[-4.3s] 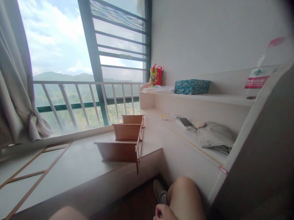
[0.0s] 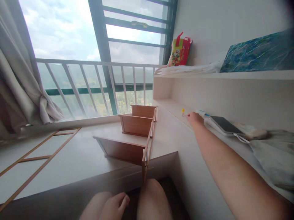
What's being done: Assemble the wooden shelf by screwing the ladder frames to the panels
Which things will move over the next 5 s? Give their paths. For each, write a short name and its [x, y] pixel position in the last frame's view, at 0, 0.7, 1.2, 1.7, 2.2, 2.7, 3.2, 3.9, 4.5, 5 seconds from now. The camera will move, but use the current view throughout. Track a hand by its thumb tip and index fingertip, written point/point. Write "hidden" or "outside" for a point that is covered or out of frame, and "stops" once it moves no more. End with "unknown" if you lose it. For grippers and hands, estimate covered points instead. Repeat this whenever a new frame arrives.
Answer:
small metal hex key: hidden [185, 113] [153, 167] stops
right hand: [188, 118]/[188, 118] [186, 116]/[187, 115] [156, 168]/[155, 170] [153, 170]/[152, 171] [153, 170]/[152, 172] [151, 169]/[150, 170] [151, 169]/[150, 172] [151, 168]/[150, 172] [152, 166]/[151, 173] [153, 166]/[151, 175]

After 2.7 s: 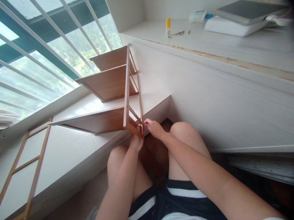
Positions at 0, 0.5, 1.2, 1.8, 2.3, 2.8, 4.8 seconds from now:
right hand: [145, 125]/[145, 126] [145, 125]/[145, 127] [144, 125]/[145, 128] [144, 123]/[146, 128] [146, 122]/[146, 129] [147, 121]/[148, 132] unknown

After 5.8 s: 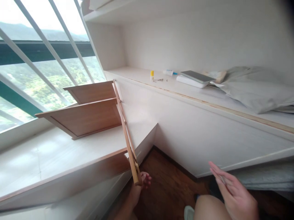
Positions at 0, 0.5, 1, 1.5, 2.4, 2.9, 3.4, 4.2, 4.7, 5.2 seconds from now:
small metal hex key: [222, 180] [175, 166] [143, 157] [142, 161] stops
left hand: [147, 174]/[148, 177] [139, 171]/[142, 170] [134, 168]/[141, 161] [136, 171]/[139, 164] [136, 172]/[139, 166] [137, 174]/[135, 166] [136, 170]/[138, 167] [136, 170]/[136, 166] stops
right hand: [217, 181]/[214, 173] [149, 151]/[144, 150] [148, 156]/[144, 157] [147, 161]/[144, 161] [150, 164]/[149, 164] [149, 164]/[149, 165] [150, 162]/[148, 163] [148, 161]/[147, 160] [149, 162]/[147, 162] [148, 161]/[146, 163]

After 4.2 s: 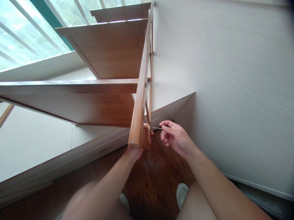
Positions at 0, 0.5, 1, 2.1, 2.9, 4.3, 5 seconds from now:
right hand: [163, 127]/[161, 126] [164, 128]/[161, 128] [163, 128]/[160, 128] [164, 129]/[159, 129] [161, 125]/[160, 125] [160, 129]/[165, 136] [159, 129]/[161, 135]

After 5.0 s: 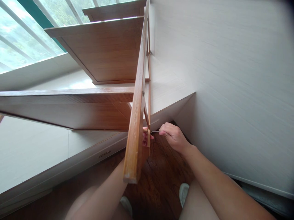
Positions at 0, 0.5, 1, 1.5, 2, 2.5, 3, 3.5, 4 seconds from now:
small metal hex key: [156, 131] [156, 131] [156, 131] [156, 131] [155, 132] [157, 129] [174, 155] [176, 157] [170, 162]
left hand: [143, 135]/[145, 130] [145, 134]/[144, 130] [145, 134]/[145, 129] [142, 133]/[147, 130] [144, 134]/[147, 132] [147, 135]/[147, 130] [175, 151]/[168, 158] [176, 158]/[168, 161] [170, 160]/[164, 164]
right hand: [160, 133]/[161, 139] [161, 127]/[164, 144] [162, 128]/[165, 140] [161, 132]/[159, 133] [160, 130]/[158, 135] [162, 128]/[160, 133] [173, 155]/[172, 150] outside [211, 193]/[220, 189]

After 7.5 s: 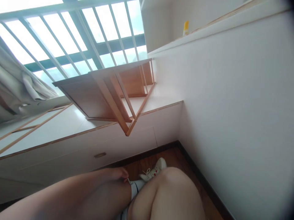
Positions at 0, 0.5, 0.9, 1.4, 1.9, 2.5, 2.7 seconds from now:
small metal hex key: [129, 182] [126, 168] [130, 161] [135, 141] [143, 130] [142, 122] [142, 121]
left hand: [132, 178]/[125, 181] [121, 164]/[122, 173] [125, 157]/[128, 169] [130, 136]/[128, 146] [137, 132]/[139, 141] [129, 128]/[134, 125] [132, 123]/[135, 121]

